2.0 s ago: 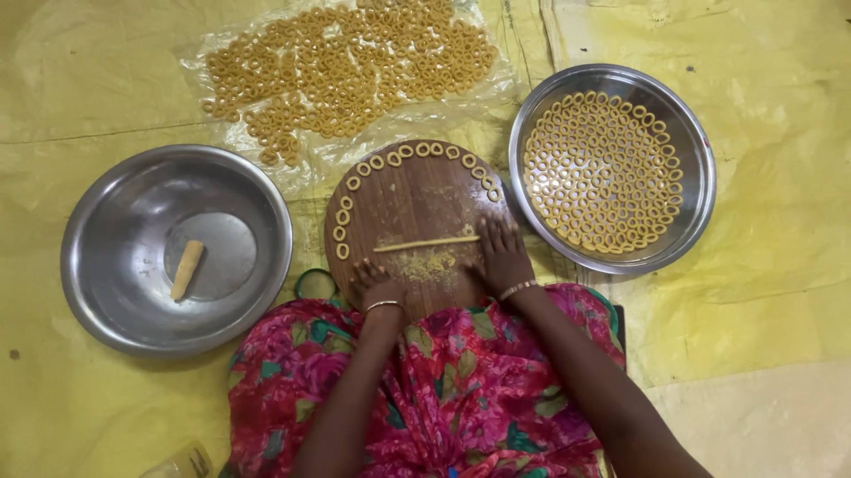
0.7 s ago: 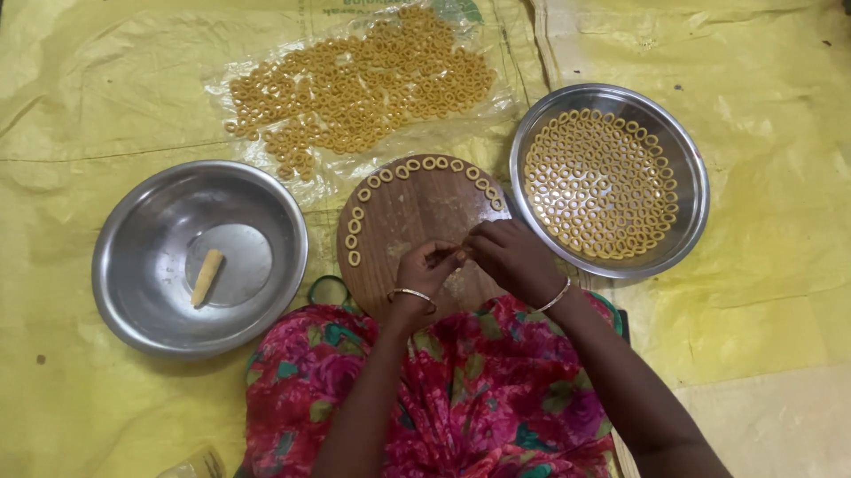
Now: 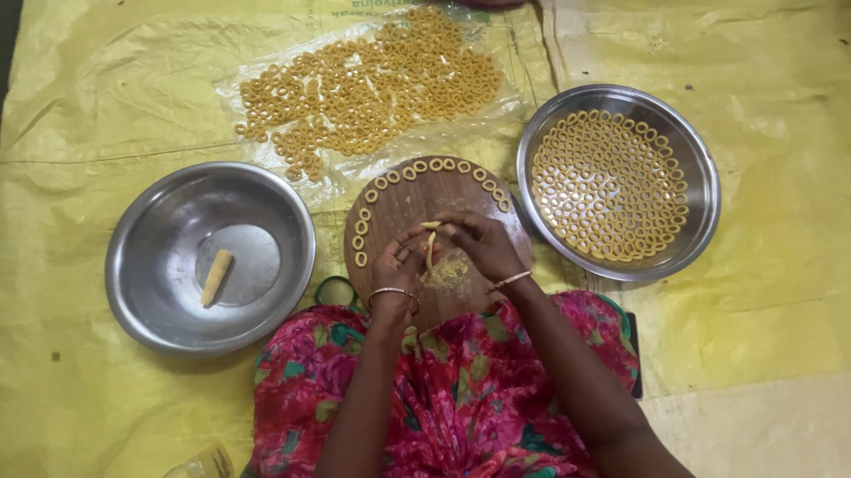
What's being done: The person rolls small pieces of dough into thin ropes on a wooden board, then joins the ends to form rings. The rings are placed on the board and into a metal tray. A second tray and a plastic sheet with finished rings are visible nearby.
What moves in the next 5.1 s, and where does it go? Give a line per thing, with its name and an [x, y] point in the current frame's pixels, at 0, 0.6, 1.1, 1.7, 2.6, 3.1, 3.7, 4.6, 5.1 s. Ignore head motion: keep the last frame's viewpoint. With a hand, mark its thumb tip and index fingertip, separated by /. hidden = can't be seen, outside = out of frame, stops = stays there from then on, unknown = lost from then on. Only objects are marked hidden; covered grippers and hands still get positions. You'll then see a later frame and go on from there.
thin dough strand for a ring: [431, 244] [429, 258] [434, 249] [436, 247] [439, 249] [455, 258] [442, 252] [423, 243] [436, 241]
left hand: [425, 245]/[422, 231] [414, 255]/[427, 254] [423, 240]/[426, 235] [428, 236]/[429, 229] [442, 252]/[432, 243] [415, 245]/[408, 238] [419, 249]/[416, 244] [418, 246]/[422, 244] [431, 247]/[427, 241]
right hand: [450, 232]/[443, 221] [438, 237]/[437, 231] [462, 239]/[459, 234] [454, 247]/[452, 240] [449, 248]/[441, 240] [460, 244]/[451, 241] [438, 251]/[435, 244] [453, 255]/[447, 248] [452, 249]/[454, 242]

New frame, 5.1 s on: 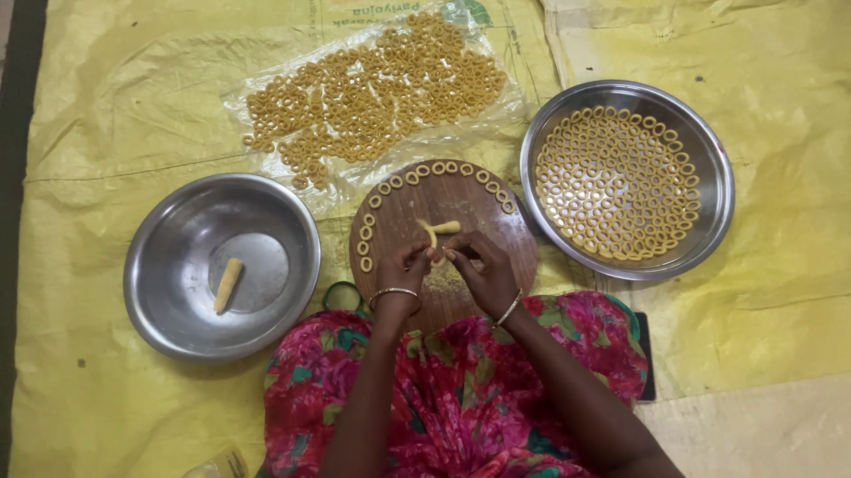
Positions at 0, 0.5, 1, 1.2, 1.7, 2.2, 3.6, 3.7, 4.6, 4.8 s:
thin dough strand for a ring: [435, 246] [440, 251] [445, 257] [450, 256] [456, 248] [462, 241] [443, 257] [444, 255] [408, 274] [374, 285]
small dough ring: hidden hidden [421, 255] [421, 255] [431, 251] [415, 249] hidden hidden [404, 265] [404, 265]
left hand: [431, 251]/[428, 246] [438, 257]/[433, 253] [424, 254]/[418, 251] [416, 250]/[412, 242] [423, 253]/[421, 249] [424, 271]/[418, 258] [433, 252]/[434, 250] [433, 251]/[433, 249] [404, 277]/[401, 269] [373, 284]/[371, 280]
right hand: [448, 254]/[451, 247] [454, 250]/[446, 238] [448, 261]/[448, 250] [448, 255]/[444, 249] [441, 256]/[443, 246] [470, 235]/[464, 227] [454, 257]/[446, 245] [450, 259]/[447, 245] [436, 261]/[431, 254] [432, 262]/[428, 253]

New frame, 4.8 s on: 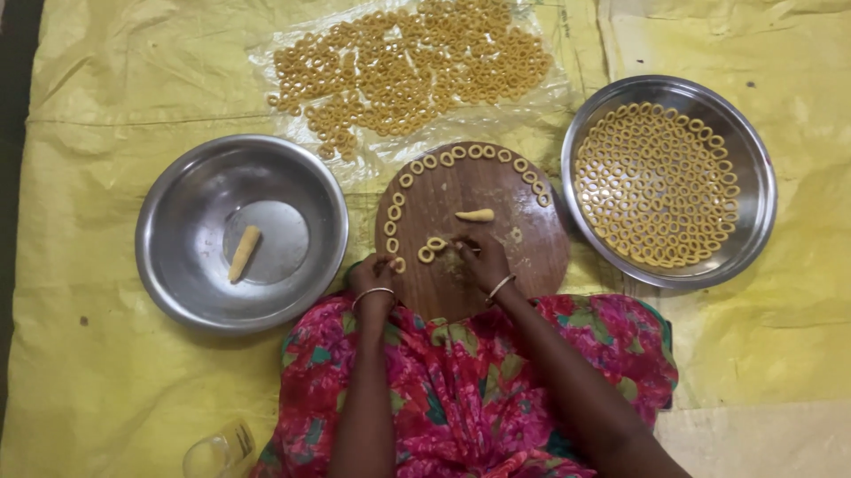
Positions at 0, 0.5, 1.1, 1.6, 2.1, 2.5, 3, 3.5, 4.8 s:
tapered dough piece: [476, 215] [476, 215] [476, 215] [476, 215] [476, 215] [476, 215] [473, 216] [469, 252] [481, 253]
small dough ring: [425, 254] [423, 257] [405, 280] stops
small dough ring: [436, 243] [436, 243] [436, 243] [424, 254] [417, 294] [418, 299] stops
left hand: [395, 263]/[393, 258] [390, 267]/[389, 262] [391, 260]/[390, 255] [387, 263]/[385, 253] [387, 261]/[384, 252] [388, 260]/[383, 252] [387, 258]/[379, 259] [384, 255]/[380, 253] [380, 274]/[375, 279]
right hand: [459, 245]/[456, 236] [433, 247]/[430, 237] [405, 279]/[407, 274] [429, 255]/[427, 245] [423, 292]/[427, 285] [421, 302]/[419, 288] [476, 227]/[472, 208] [450, 275]/[461, 235] [474, 286]/[486, 245]

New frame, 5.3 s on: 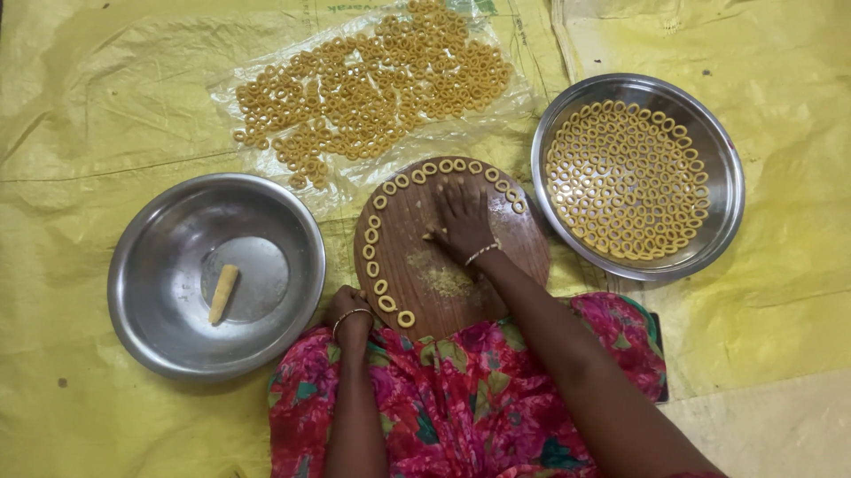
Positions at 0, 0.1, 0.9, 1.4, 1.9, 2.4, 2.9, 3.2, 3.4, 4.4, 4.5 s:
tapered dough piece: [445, 234] [453, 242] [450, 239] [449, 226] [455, 255] [453, 252] [447, 238] [446, 256] stops
right hand: [427, 231]/[440, 187] [434, 254]/[447, 209] [429, 252]/[439, 212] [410, 234]/[425, 193] [424, 299]/[427, 254] [418, 294]/[419, 254] [408, 265]/[412, 229] [411, 295]/[409, 259] [408, 290]/[407, 255] [412, 296]/[414, 259] [413, 298]/[415, 262]

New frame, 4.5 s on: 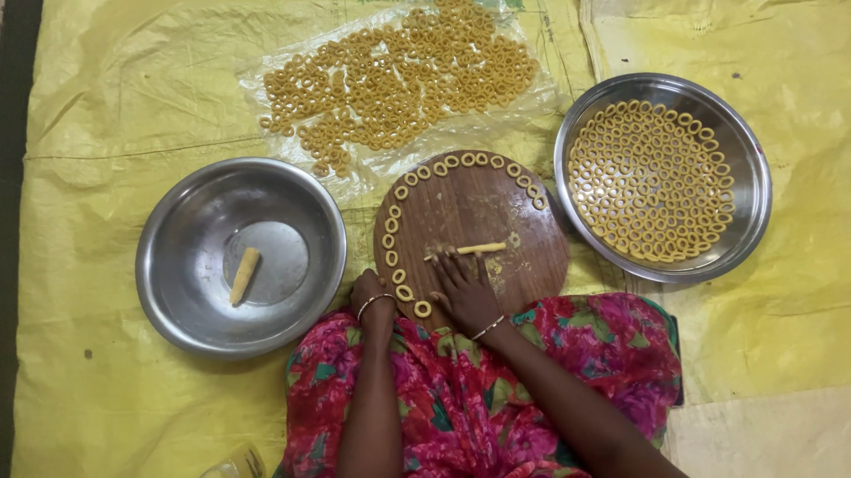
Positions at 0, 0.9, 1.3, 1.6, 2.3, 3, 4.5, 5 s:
tapered dough piece: [464, 251] [462, 227] [471, 246] [467, 234] [470, 239] [479, 249] [475, 230] [479, 237]
right hand: [431, 290]/[434, 254] [430, 247]/[435, 213] [444, 279]/[447, 243] [441, 261]/[446, 226] [449, 270]/[456, 232] [470, 284]/[472, 248] [471, 239]/[480, 208] [484, 252]/[491, 217]

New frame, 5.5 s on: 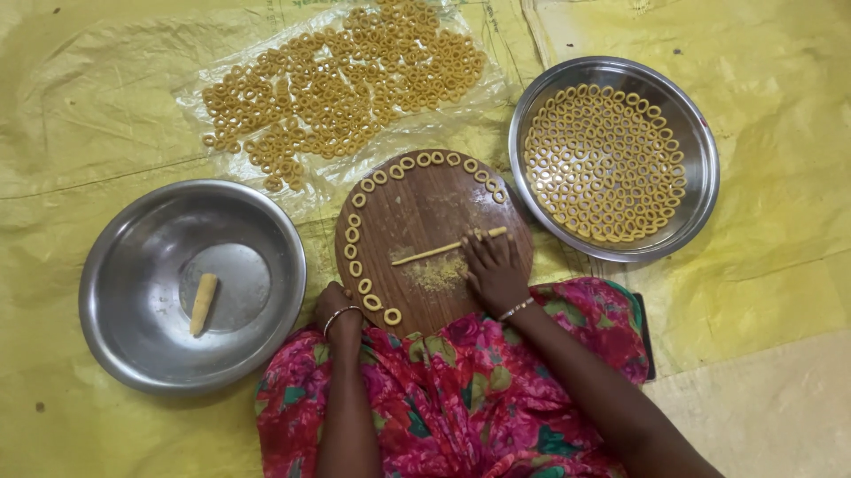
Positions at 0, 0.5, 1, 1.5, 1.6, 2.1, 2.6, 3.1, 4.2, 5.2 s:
tapered dough piece: [449, 247] [450, 246] [442, 225] [448, 242] [446, 238] [447, 248] [438, 241] [432, 236] [424, 260] [423, 246]
left hand: [345, 296]/[344, 296] [344, 295]/[344, 295] [345, 294]/[344, 294] [346, 295]/[344, 292] [345, 296]/[344, 294] [349, 298]/[345, 294] [346, 299]/[344, 295] [345, 296]/[343, 294] [375, 266]/[373, 257] [370, 269]/[368, 262]
right hand: [464, 274]/[466, 240] [468, 264]/[474, 232] [426, 242]/[433, 207] [428, 278]/[432, 239] [415, 267]/[420, 227] [421, 287]/[423, 250] [398, 285]/[404, 248] [386, 285]/[389, 246] [470, 256]/[461, 239] [436, 250]/[439, 214]

